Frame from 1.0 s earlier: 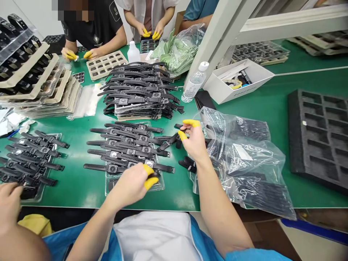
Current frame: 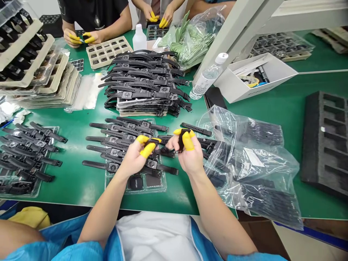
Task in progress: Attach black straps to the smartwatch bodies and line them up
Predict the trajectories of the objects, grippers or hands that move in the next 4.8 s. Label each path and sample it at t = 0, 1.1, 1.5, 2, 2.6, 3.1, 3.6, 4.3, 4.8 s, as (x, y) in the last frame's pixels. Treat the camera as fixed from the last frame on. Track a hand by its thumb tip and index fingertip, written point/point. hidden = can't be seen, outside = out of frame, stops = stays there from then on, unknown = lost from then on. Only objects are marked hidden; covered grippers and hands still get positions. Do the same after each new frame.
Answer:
black smartwatch body: (153, 142) (155, 147) (154, 149) (126, 136) (155, 147) (155, 147) (157, 148) (151, 185) (153, 182)
black buckle strap: (182, 139) (162, 152) (164, 157) (144, 148) (165, 162) (163, 161) (168, 168) (164, 187) (171, 189)
left hand: (155, 146)/(155, 144) (153, 153)/(163, 140) (153, 152)/(160, 143) (130, 135)/(126, 134) (149, 151)/(164, 140) (153, 152)/(162, 139) (156, 154)/(165, 139) (135, 179)/(140, 182) (140, 176)/(141, 175)
right hand: (182, 134)/(174, 136) (161, 147)/(162, 153) (158, 147)/(162, 155) (154, 155)/(156, 163) (155, 151)/(159, 155) (158, 148)/(161, 152) (161, 150)/(162, 153) (172, 188)/(174, 186) (182, 138)/(188, 130)

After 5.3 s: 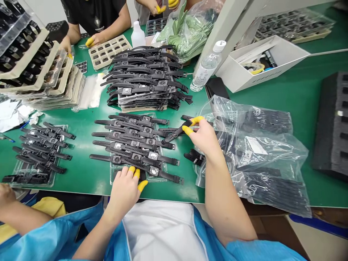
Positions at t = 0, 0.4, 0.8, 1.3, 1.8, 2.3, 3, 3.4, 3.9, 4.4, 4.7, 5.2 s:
black smartwatch body: (141, 175) (138, 170) (154, 135) (154, 137) (155, 137) (150, 136) (154, 138) (156, 137) (156, 138) (137, 155) (139, 176) (138, 173)
black buckle strap: (178, 131) (175, 137) (161, 145) (161, 145) (162, 144) (164, 150) (161, 149) (162, 145) (162, 153) (151, 159) (150, 180) (154, 180)
left hand: (142, 179)/(138, 175) (139, 169)/(140, 165) (152, 137)/(160, 129) (150, 141)/(162, 131) (153, 141)/(162, 130) (155, 140)/(155, 132) (151, 142)/(163, 131) (153, 141)/(163, 130) (156, 143)/(164, 132) (122, 151)/(126, 150) (126, 172)/(129, 173) (115, 179)/(117, 178)
right hand: (183, 127)/(190, 124) (172, 128)/(176, 127) (159, 139)/(158, 142) (157, 142)/(158, 147) (160, 137)/(161, 142) (160, 136)/(158, 140) (155, 142)/(156, 146) (158, 138)/(161, 142) (158, 138)/(160, 143) (153, 156)/(154, 159) (156, 185)/(157, 182) (163, 155)/(167, 153)

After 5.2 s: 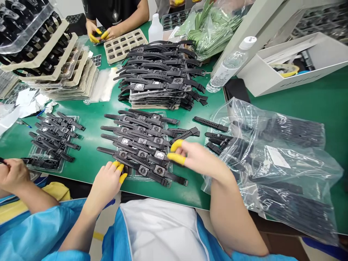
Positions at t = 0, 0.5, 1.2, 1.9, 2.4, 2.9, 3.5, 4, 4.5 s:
black smartwatch body: (126, 171) (127, 171) (151, 128) (162, 134) (165, 136) (159, 134) (141, 123) (163, 137) (159, 133)
black buckle strap: (186, 134) (185, 134) (168, 143) (170, 143) (171, 146) (176, 151) (159, 143) (171, 149) (166, 147)
left hand: (120, 173)/(121, 172) (124, 176)/(122, 176) (153, 131)/(153, 125) (158, 138)/(170, 129) (162, 141)/(171, 131) (164, 137)/(164, 133) (146, 122)/(144, 119) (159, 140)/(172, 130) (159, 136)/(168, 127)
right hand: (171, 154)/(175, 153) (190, 132)/(198, 130) (166, 139)/(165, 140) (167, 138)/(166, 142) (168, 137)/(170, 141) (168, 135)/(167, 141) (169, 136)/(170, 137) (166, 141)/(166, 144) (169, 138)/(169, 142)

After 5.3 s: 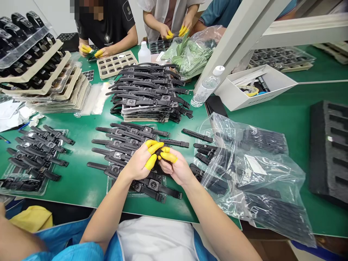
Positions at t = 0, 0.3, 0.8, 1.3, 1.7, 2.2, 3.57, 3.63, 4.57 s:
black smartwatch body: (153, 185) (153, 185) (153, 185) hidden hidden hidden (112, 202) (107, 203) hidden
black smartwatch body: (136, 186) (136, 186) (136, 186) (136, 186) (136, 186) (136, 186) (89, 198) (82, 199) hidden
black smartwatch body: (158, 152) (158, 152) (135, 159) (117, 190) (116, 189) (116, 189) (62, 197) (54, 197) hidden
black buckle strap: (171, 192) (171, 192) (171, 192) (171, 192) hidden hidden (135, 217) (131, 220) hidden
black buckle strap: (153, 194) (153, 194) (153, 194) hidden hidden hidden (108, 219) (102, 221) hidden
black buckle strap: (162, 163) (163, 164) (154, 162) (130, 194) (133, 194) (133, 194) (81, 212) (75, 213) hidden
clear plastic tray of watches: (135, 159) (135, 159) (135, 159) (135, 159) (135, 159) (135, 160) (103, 168) (98, 167) hidden
left hand: (155, 157)/(166, 144) (155, 156)/(165, 146) (124, 158)/(131, 148) (104, 184)/(108, 183) (112, 201)/(112, 202) (122, 212)/(128, 205) (72, 207)/(68, 192) (63, 209)/(58, 191) unknown
right hand: (160, 152)/(163, 156) (159, 153)/(162, 157) (152, 164)/(150, 164) (133, 199)/(135, 198) (150, 196)/(147, 190) (147, 196)/(141, 181) (173, 139)/(172, 138) (173, 139)/(171, 138) (170, 143)/(167, 143)

